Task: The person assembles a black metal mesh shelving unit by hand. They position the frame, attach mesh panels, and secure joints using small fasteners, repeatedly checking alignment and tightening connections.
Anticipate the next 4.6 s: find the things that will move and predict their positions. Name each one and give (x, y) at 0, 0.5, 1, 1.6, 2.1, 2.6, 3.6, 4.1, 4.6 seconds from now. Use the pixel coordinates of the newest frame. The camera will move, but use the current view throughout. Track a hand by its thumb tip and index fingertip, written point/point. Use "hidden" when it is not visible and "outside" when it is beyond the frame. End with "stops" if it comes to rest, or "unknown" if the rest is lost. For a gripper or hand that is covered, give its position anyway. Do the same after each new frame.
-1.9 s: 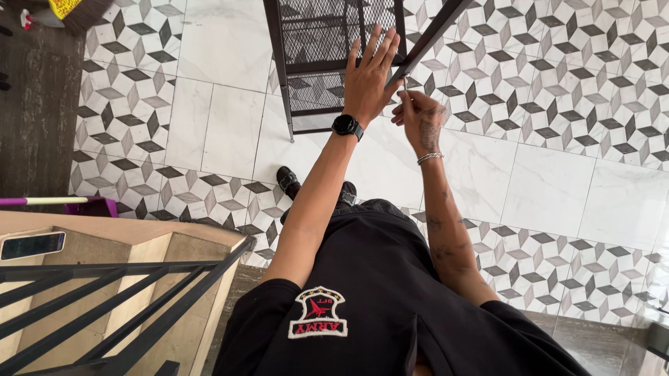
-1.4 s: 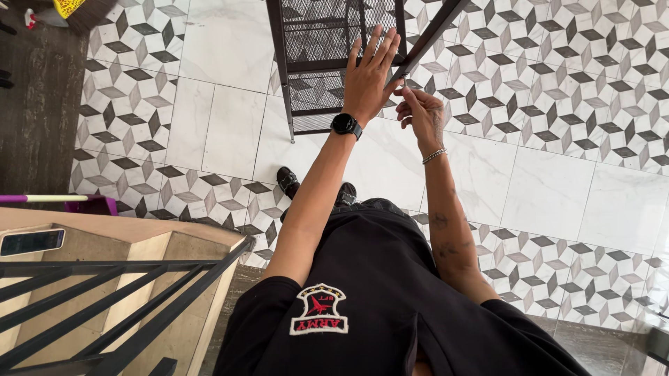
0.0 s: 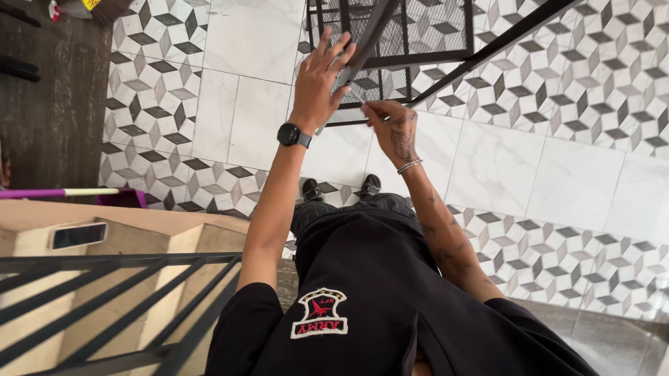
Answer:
small silver hex key: (362, 101) (356, 94) (353, 94) (350, 93) (355, 94) (355, 97) (494, 158) (575, 167) (636, 85)
left hand: (349, 88)/(355, 46) (352, 88)/(357, 50) (354, 89)/(359, 51) (355, 87)/(360, 50) (355, 87)/(359, 50) (356, 86)/(359, 52) (397, 141)/(381, 111) (520, 152)/(530, 117) (557, 71)/(565, 34)
right hand: (364, 108)/(365, 104) (357, 101)/(359, 100) (355, 99)/(357, 99) (349, 97)/(351, 101) (359, 100)/(351, 102) (359, 106)/(353, 109) (492, 164)/(498, 164) (573, 174)/(574, 178) (636, 89)/(640, 93)

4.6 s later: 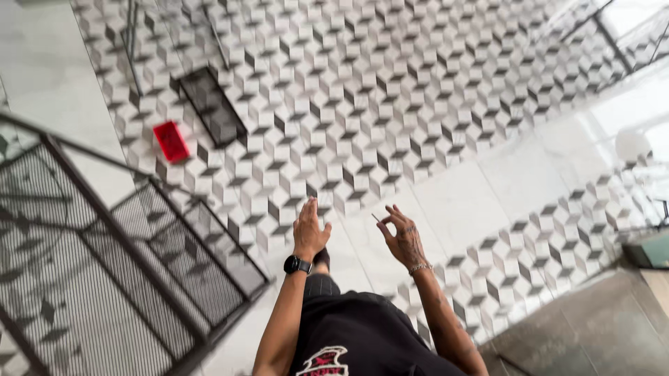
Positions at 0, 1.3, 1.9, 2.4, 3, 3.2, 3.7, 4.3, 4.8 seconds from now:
small silver hex key: (375, 218) (290, 64) (205, 102) (76, 118) hidden hidden hidden (123, 125) (117, 119)
left hand: (330, 220)/(313, 193) (273, 130)/(244, 126) (200, 137)/(168, 137) (93, 124)/(51, 144) (67, 134)/(41, 167) (78, 135)/(54, 164) (127, 135)/(100, 160) (135, 132)/(102, 157) (136, 137)/(101, 157)
right hand: (377, 223)/(383, 221) (294, 66)/(294, 63) (204, 100)/(190, 94) (85, 111)/(93, 118) (96, 167)/(103, 170) (106, 167)/(112, 173) (139, 159)/(148, 166) (123, 115)/(124, 125) (117, 110)/(116, 117)

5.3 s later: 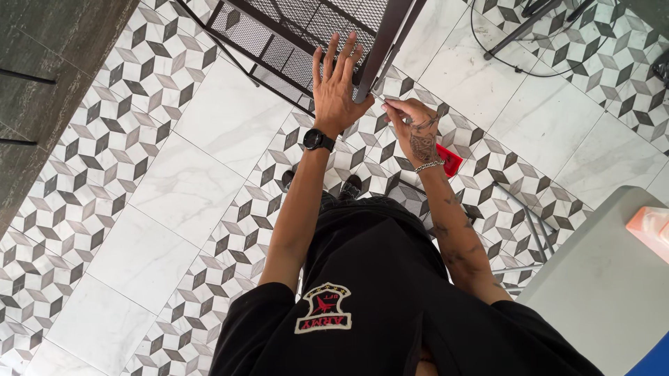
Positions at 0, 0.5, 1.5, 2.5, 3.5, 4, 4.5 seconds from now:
small silver hex key: (380, 100) (379, 98) (380, 97) outside outside outside (450, 64)
left hand: (370, 98)/(363, 47) (370, 99)/(362, 46) (367, 99)/(355, 47) (432, 1)/outside outside (428, 5)/outside (421, 78)/(428, 34)
right hand: (384, 107)/(385, 101) (384, 106)/(386, 97) (387, 104)/(385, 101) (452, 2)/outside outside outside (453, 72)/(453, 73)

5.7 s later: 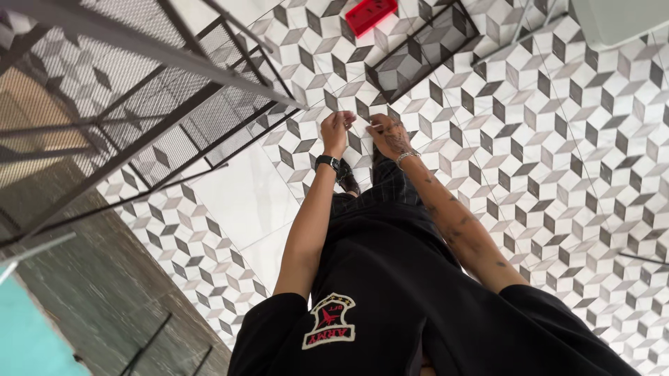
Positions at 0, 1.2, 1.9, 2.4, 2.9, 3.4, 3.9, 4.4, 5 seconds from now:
small silver hex key: (362, 118) (394, 98) (373, 45) (373, 44) (374, 42) (379, 59) (384, 70) (389, 63) hidden
black mesh shelf panel: (422, 50) (422, 50) (422, 50) (422, 50) (422, 50) (422, 50) (432, 53) (434, 50) (419, 31)
left hand: (341, 110)/(351, 113) (398, 94)/(403, 100) (374, 45)/(371, 46) (375, 46)/(372, 47) (384, 41)/(369, 38) (392, 73)/(375, 62) (399, 78)/(381, 73) (399, 76)/(388, 70) (394, 68)/(381, 69)
right hand: (367, 128)/(370, 119) (448, 82)/(449, 73) (372, 15)/(373, 5) (366, 13)/(368, 9) (383, 2)/outside (389, 2)/(391, 1) (390, 2)/outside outside (457, 45)/(462, 49)

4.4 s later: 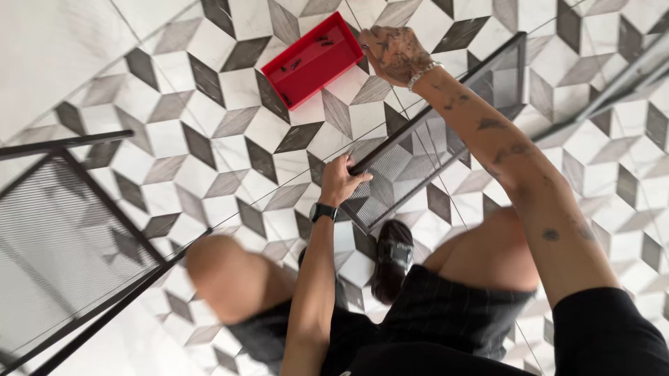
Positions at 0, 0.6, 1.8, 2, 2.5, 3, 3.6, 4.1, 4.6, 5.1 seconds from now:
black mesh shelf panel: (434, 138) outside hidden hidden hidden hidden hidden hidden hidden hidden
left hand: (370, 179)/(350, 164) outside outside outside unknown
right hand: (364, 46)/(366, 41) (532, 269)/(542, 263) outside outside unknown

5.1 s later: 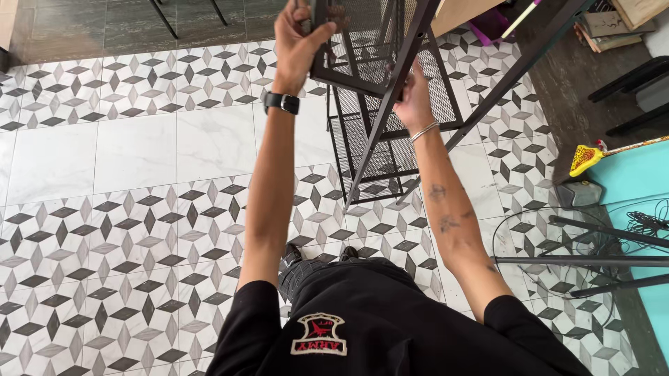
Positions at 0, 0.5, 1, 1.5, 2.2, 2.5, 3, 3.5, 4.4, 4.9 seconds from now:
small silver hex key: (314, 47) (335, 58) hidden hidden hidden hidden (360, 40) hidden hidden hidden
black mesh shelf panel: (361, 44) (395, 54) (398, 59) (397, 73) (393, 75) (392, 84) stops
small black screw: hidden hidden hidden hidden (431, 45) (426, 45) (423, 43) hidden hidden (455, 67)
left hand: (330, 26)/(309, 21) (366, 70)/(341, 75) (368, 97)/(356, 103) (366, 100)/(370, 102) (336, 100)/(346, 105) (337, 103)/(349, 108) (381, 45)/(382, 48) (349, 69)/(360, 80) (341, 152)/(350, 148) (356, 161)/(362, 160)
right hand: (409, 63)/(393, 74) (436, 75)/(434, 94) (435, 84)/(443, 102) (446, 82)/(435, 79) (435, 50)/(439, 45) (430, 52)/(438, 38) (416, 55)/(428, 49) (417, 50)/(425, 47) unknown

